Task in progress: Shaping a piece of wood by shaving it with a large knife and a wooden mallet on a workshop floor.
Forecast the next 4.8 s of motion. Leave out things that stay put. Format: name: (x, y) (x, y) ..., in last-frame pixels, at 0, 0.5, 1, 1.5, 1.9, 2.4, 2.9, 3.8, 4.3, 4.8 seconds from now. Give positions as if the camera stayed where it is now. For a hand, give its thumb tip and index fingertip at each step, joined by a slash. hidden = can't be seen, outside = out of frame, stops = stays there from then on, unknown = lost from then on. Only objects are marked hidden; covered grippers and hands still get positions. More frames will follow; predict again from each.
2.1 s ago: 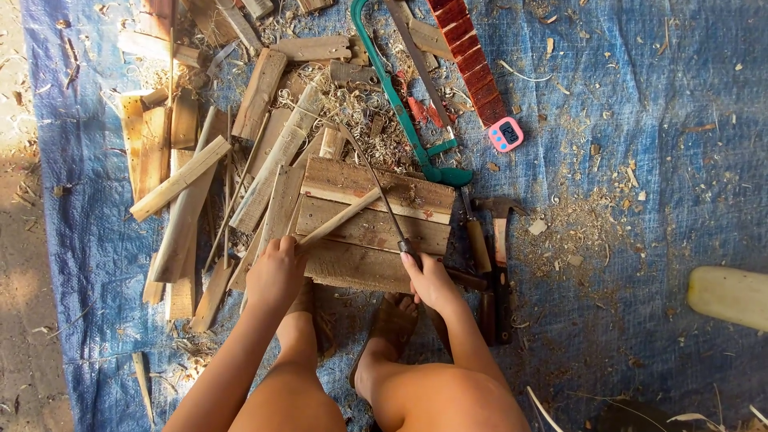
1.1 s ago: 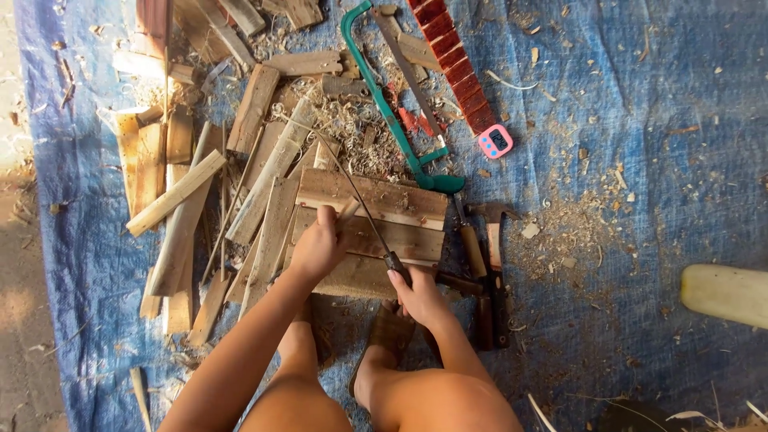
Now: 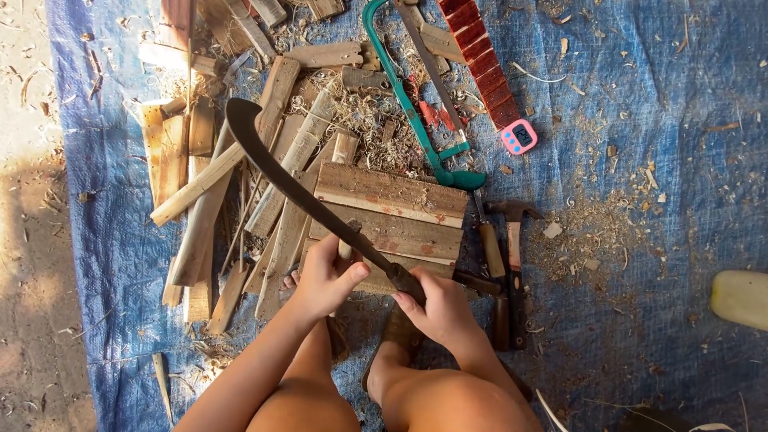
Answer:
long curved knife with dark handle: (360, 244) (351, 248) (368, 234) (351, 249) (354, 249) (358, 235) (361, 235) (382, 233) (367, 242) (359, 252)
tapered wooden stick: (344, 250) (336, 256) (341, 257) (332, 286) (331, 303) (329, 308) (325, 297) (343, 230) (342, 246) (343, 262)
left hand: (375, 268)/(362, 266) (369, 261)/(352, 266) (377, 260)/(352, 273) (379, 269)/(356, 272) (380, 263)/(361, 275) (373, 242)/(359, 264) (384, 249)/(355, 258) (342, 234)/(350, 233) (360, 248)/(345, 247) (376, 272)/(352, 267)
right hand: (396, 293)/(407, 283) (394, 292)/(408, 279) (394, 278)/(411, 268) (394, 294)/(406, 282) (396, 291)/(411, 277) (393, 277)/(413, 265) (395, 282)/(408, 270) (401, 281)/(407, 277) (394, 289)/(403, 284) (393, 292)/(404, 285)

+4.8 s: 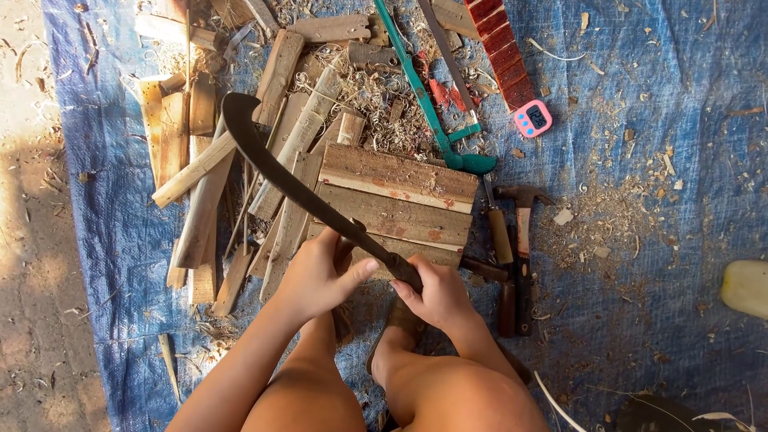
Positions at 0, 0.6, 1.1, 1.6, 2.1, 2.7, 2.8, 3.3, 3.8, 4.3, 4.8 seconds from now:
long curved knife with dark handle: (360, 239) (363, 239) (356, 264) (354, 268) (357, 258) (398, 217) (400, 215) (381, 223) (367, 231) (367, 227) (369, 223)
tapered wooden stick: (343, 250) (349, 258) (328, 250) (273, 280) (282, 279) (302, 229) (304, 218) (325, 210) stops
left hand: (377, 261)/(352, 255) (366, 263)/(343, 280) (360, 284)/(322, 278) (359, 288)/(320, 283) (366, 274)/(334, 271) (279, 214)/(311, 208) (261, 213)/(290, 201) (322, 226)/(306, 217) (326, 227)/(299, 224) (323, 228)/(299, 226) (318, 223)/(293, 222)
right hand: (395, 280)/(407, 273) (399, 274)/(417, 260) (396, 287)/(409, 277) (397, 290)/(409, 280) (396, 284)/(409, 275) (413, 262)/(416, 266) (413, 262)/(418, 268) (402, 267)/(405, 270) (398, 262)/(398, 276) (398, 257)/(400, 278) (399, 254)/(400, 272)

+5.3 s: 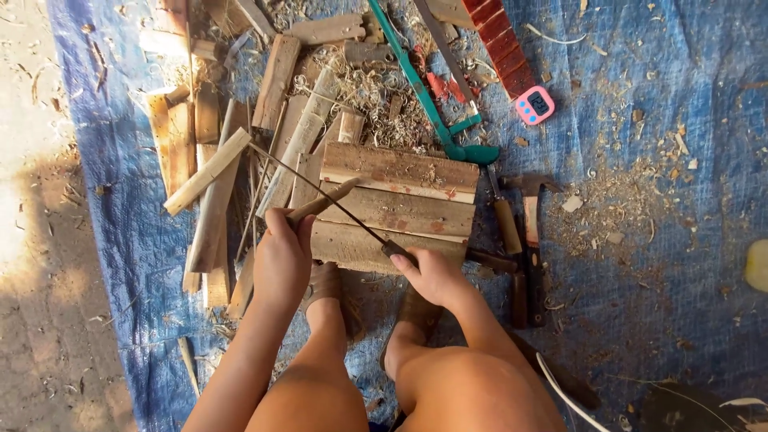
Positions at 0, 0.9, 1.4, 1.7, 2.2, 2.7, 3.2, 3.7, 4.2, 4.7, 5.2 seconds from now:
left hand: (309, 216)/(290, 223) (325, 219)/(295, 226) (313, 222)/(286, 227) (325, 227)/(296, 231) (314, 224)/(289, 228) (308, 227)/(287, 232) (307, 230)/(287, 228) (302, 228)/(283, 230) (310, 229)/(289, 237) (317, 229)/(296, 238) (320, 223)/(300, 233)
right hand: (399, 253)/(405, 264) (403, 258)/(408, 267) (396, 261)/(401, 270) (401, 256)/(406, 267) (398, 257)/(405, 267) (392, 257)/(401, 263) (391, 262)/(401, 266) (386, 262)/(399, 257) (389, 270)/(401, 265) (388, 267)/(402, 263) (397, 257)/(408, 257)

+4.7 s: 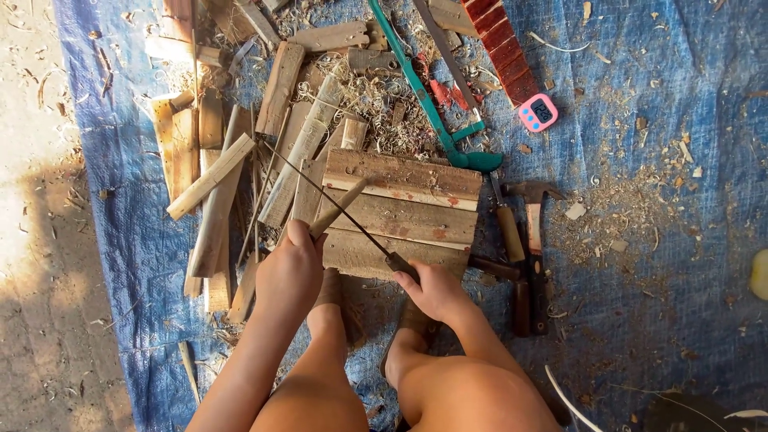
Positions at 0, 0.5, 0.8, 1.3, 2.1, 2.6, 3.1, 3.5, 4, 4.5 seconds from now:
long curved knife with dark handle: (368, 235) (379, 233) (384, 231) (390, 227) (384, 232) (376, 237) (370, 247) (405, 209) (405, 202) (392, 217)
left hand: (325, 235)/(304, 243) (328, 229)/(308, 239) (334, 226)/(313, 234) (333, 217)/(312, 223) (330, 215)/(310, 221) (324, 245)/(312, 234) (316, 246)/(308, 221) (304, 248)/(311, 222) (305, 243)/(312, 224) (311, 242)/(318, 227)
right hand: (395, 273)/(408, 270) (404, 263)/(415, 263) (409, 263)/(414, 279) (411, 259)/(412, 277) (411, 269)/(416, 273) (403, 269)/(418, 264) (397, 287)/(410, 283) (415, 249)/(441, 243) (408, 240)/(431, 213) (424, 283)/(443, 260)

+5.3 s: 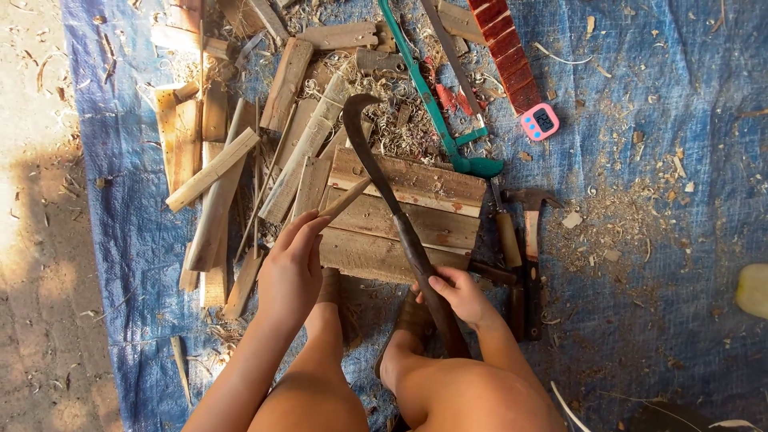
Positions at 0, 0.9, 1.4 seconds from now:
long curved knife with dark handle: (397, 211) (388, 223) (388, 221)
left hand: (316, 235)/(327, 219) (318, 224)/(315, 202) (320, 212)/(312, 194)
right hand: (429, 277)/(419, 275) (418, 276)/(417, 294) (420, 275)/(418, 292)

